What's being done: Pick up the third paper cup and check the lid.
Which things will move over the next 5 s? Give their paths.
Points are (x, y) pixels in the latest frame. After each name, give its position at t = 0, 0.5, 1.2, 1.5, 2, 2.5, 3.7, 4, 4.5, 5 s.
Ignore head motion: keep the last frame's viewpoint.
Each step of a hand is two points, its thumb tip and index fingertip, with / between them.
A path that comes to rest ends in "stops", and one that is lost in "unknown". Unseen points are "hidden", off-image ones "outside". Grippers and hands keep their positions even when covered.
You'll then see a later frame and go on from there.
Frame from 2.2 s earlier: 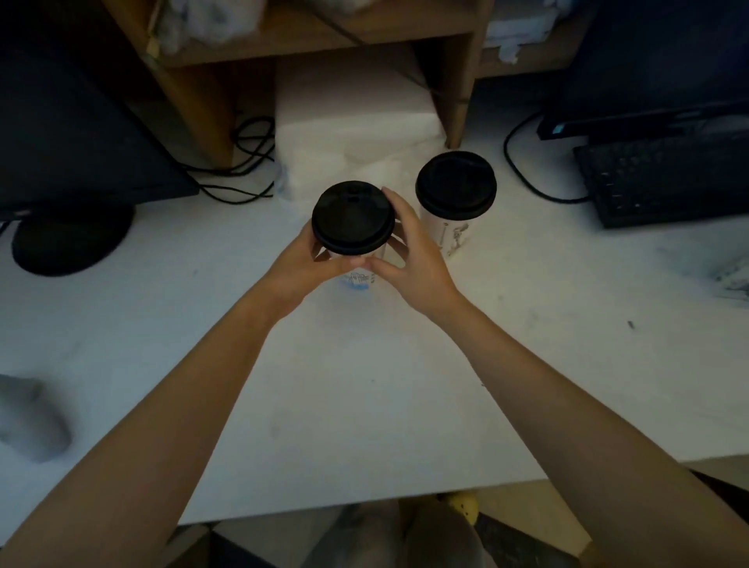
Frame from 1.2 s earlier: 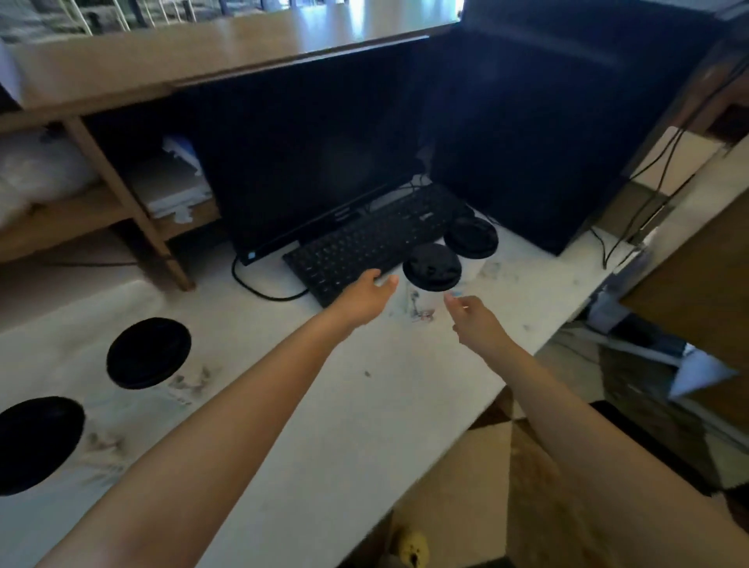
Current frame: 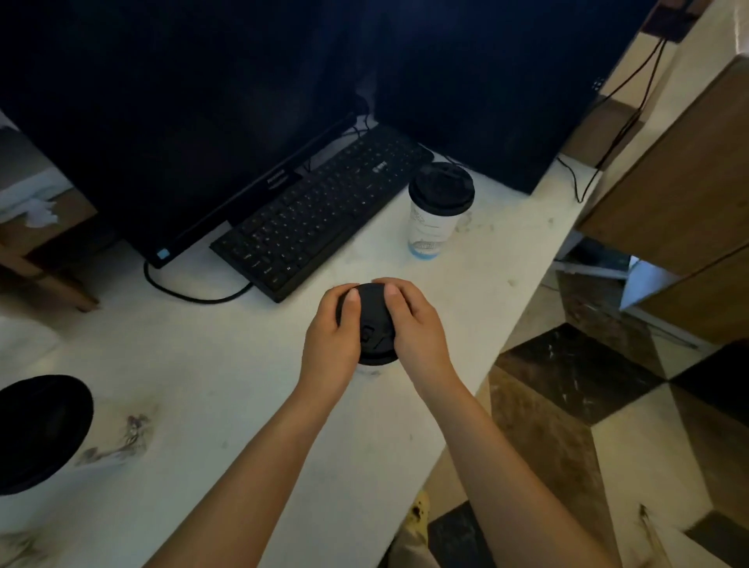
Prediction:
white paper cup with black lid: (371, 330) (368, 324) (372, 338) (376, 339) (366, 346) (367, 353) (366, 337) (367, 338) (354, 339) (360, 333)
left hand: (350, 290)/(363, 285) (347, 279)/(360, 281) (351, 291)/(364, 292) (350, 289)/(364, 292) (388, 307)/(354, 273) (397, 304)/(387, 271) (410, 339)/(379, 298) (426, 380)/(403, 310) (406, 310)/(410, 275) (421, 310)/(402, 254)
right hand: (389, 286)/(372, 284) (397, 287)/(377, 287) (387, 303)/(366, 300) (388, 304)/(366, 300) (411, 361)/(395, 334) (373, 401)/(371, 329) (334, 377)/(372, 331) (334, 377)/(371, 339) (351, 397)/(357, 320) (348, 388)/(371, 327)

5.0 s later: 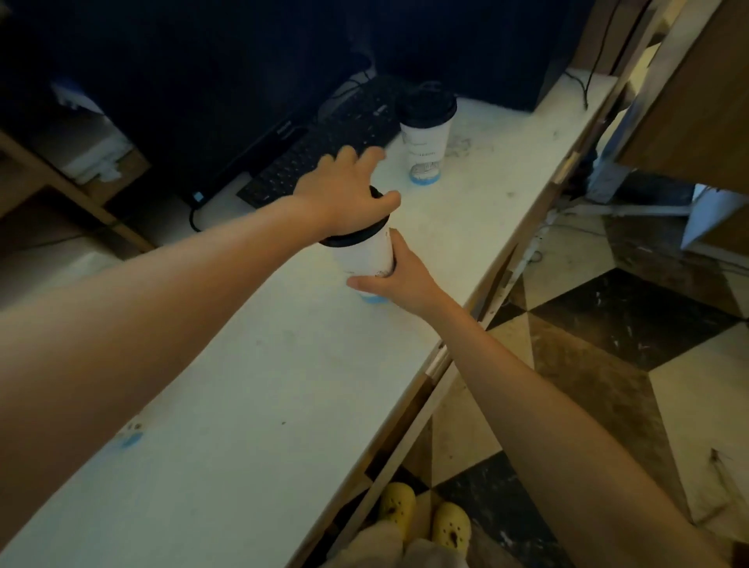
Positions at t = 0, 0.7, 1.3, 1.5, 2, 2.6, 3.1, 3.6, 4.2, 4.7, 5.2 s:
white paper cup with black lid: (364, 248) (324, 65) (349, 112) (346, 105) (358, 78) (360, 90) (364, 106) (359, 113) (337, 92) (284, 42) (283, 70)
left hand: (396, 195)/(381, 156) outside (305, 59)/(293, 1) outside/(318, 65) (337, 66)/outside (259, 37)/(330, 77) (340, 118)/(299, 18) (250, 52)/(331, 79) (309, 142)/(281, 72) (304, 114)/(285, 55) (306, 128)/(279, 88)
right hand: (347, 278)/(367, 233) (421, 21)/(361, 95) (417, 65)/(407, 112) (408, 62)/(429, 50) outside/(395, 97) (414, 83)/(429, 46) (452, 15)/(407, 101) (418, 99)/(424, 65) (406, 57)/(372, 73) (261, 9)/outside (253, 55)/(287, 25)

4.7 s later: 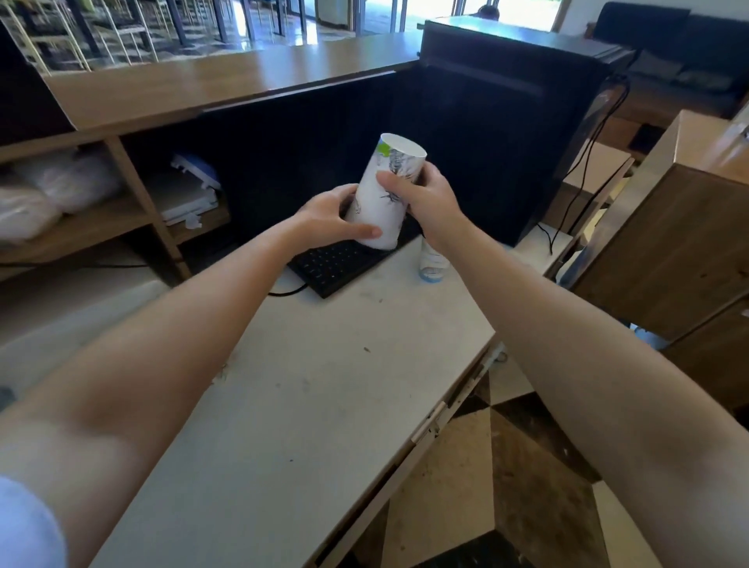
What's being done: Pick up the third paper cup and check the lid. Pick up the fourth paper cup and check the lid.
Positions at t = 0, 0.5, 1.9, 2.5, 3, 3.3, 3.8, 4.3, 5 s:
white paper cup with black lid: (385, 193) (369, 200) (388, 199) (289, 276) (271, 318) stops
left hand: (384, 233)/(373, 192) (371, 235)/(355, 203) (389, 186)/(374, 139) (302, 287)/(277, 263) (280, 330)/(256, 303) (270, 337)/(250, 309) (324, 332)/(324, 337) (418, 226)/(403, 228) (415, 244)/(414, 238)
right hand: (379, 177)/(394, 169) (356, 189)/(377, 174) (391, 217)/(392, 186) (297, 306)/(293, 271) (283, 345)/(282, 311) (282, 346)/(278, 311) (343, 291)/(348, 291) (442, 265)/(467, 251) (420, 272)/(431, 246)

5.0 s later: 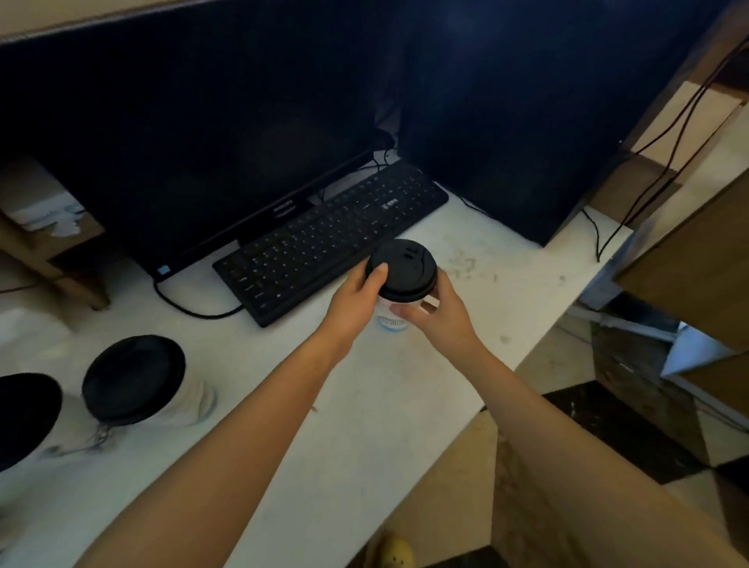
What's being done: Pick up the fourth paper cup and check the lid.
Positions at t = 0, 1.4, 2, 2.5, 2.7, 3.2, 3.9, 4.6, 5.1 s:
white paper cup with black lid: (399, 283) (349, 350) (354, 349) (363, 357) (360, 359) (357, 350) (351, 357) (354, 357) (342, 365)
left hand: (384, 265)/(387, 250) (352, 267)/(345, 280) (344, 294)/(352, 301) (386, 315)/(377, 294) (382, 315)/(374, 296) (375, 297)/(345, 288) (379, 316)/(369, 291) (389, 330)/(356, 288) (375, 377)/(356, 320)
right hand: (392, 305)/(414, 262) (373, 347)/(381, 343) (369, 304)/(356, 308) (344, 398)/(357, 331) (346, 401)/(344, 332) (327, 387)/(361, 336) (330, 398)/(349, 337) (332, 400)/(359, 343) (314, 417)/(340, 352)

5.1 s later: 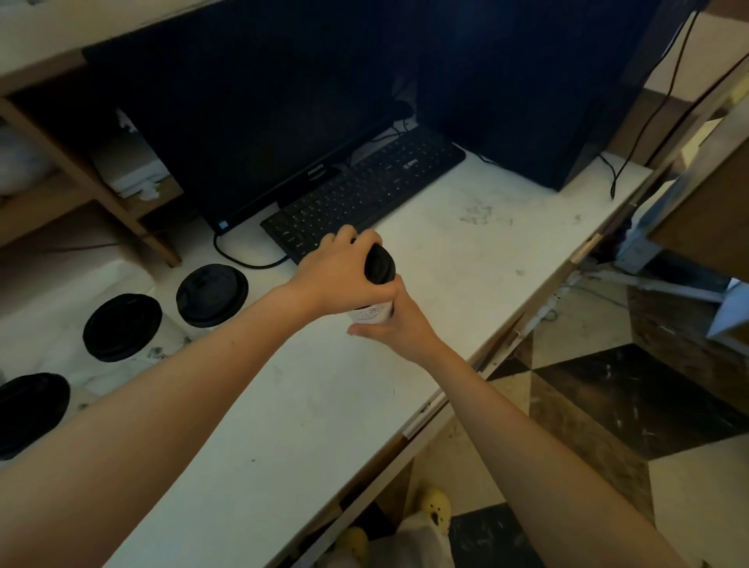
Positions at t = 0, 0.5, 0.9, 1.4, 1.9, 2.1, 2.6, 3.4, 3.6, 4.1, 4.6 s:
white paper cup with black lid: (371, 282) (346, 284) (348, 237) (333, 189) (326, 170) (323, 170) (326, 180) (320, 142) (319, 126) (322, 129) (324, 130)
left hand: (398, 281)/(381, 241) (359, 248)/(336, 202) (323, 223)/(312, 211) (300, 190)/(273, 115) (291, 156)/(278, 133) (303, 186)/(266, 102) (275, 159)/(302, 164) (316, 196)/(285, 126) (321, 178)/(300, 118) (331, 176)/(306, 131) (284, 140)/(331, 156)
right hand: (351, 326)/(369, 274) (384, 265)/(361, 277) (389, 213)/(393, 202) (379, 157)/(380, 170) (383, 133)/(371, 149) (369, 122)/(355, 166) (350, 160)/(365, 107) (321, 120)/(332, 101) (293, 120)/(330, 85) (298, 132)/(328, 88) (314, 123)/(340, 110)

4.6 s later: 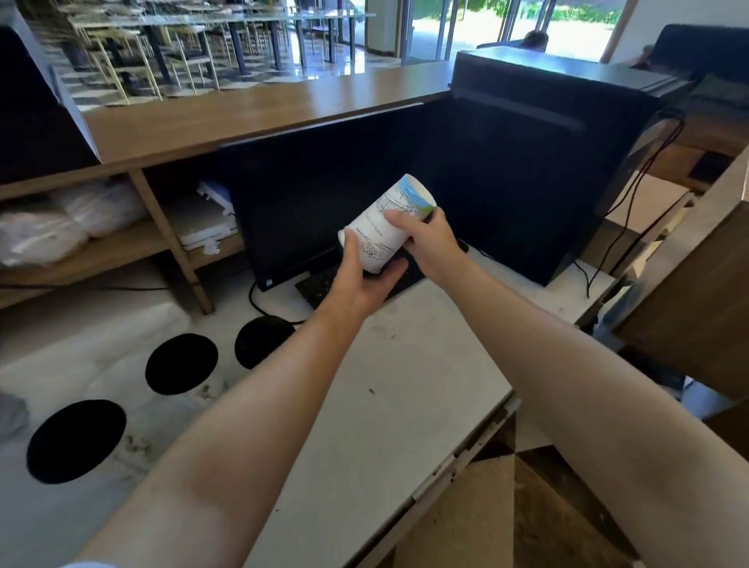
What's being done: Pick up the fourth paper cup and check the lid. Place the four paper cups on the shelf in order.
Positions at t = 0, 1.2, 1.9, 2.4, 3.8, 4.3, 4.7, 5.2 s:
white paper cup with black lid: (263, 342) (263, 342) (244, 333) (204, 123) (223, 72) (227, 89) stops
white paper cup with black lid: (387, 224) (272, 204) (127, 247) (113, 143) (134, 80) (142, 101) stops
left hand: (359, 228)/(386, 242) (287, 211)/(257, 170) (138, 253)/(109, 208) (128, 139)/(92, 105) (151, 97)/(104, 85) (130, 143)/(120, 142) (53, 291)/(62, 269) (72, 505)/(60, 436)
right hand: (385, 220)/(399, 211) (320, 343)/(336, 296) (239, 347)/(270, 305) (192, 130)/(227, 105) (213, 85)/(243, 82) (163, 133)/(220, 112) (151, 287)/(182, 229) (191, 436)/(228, 370)

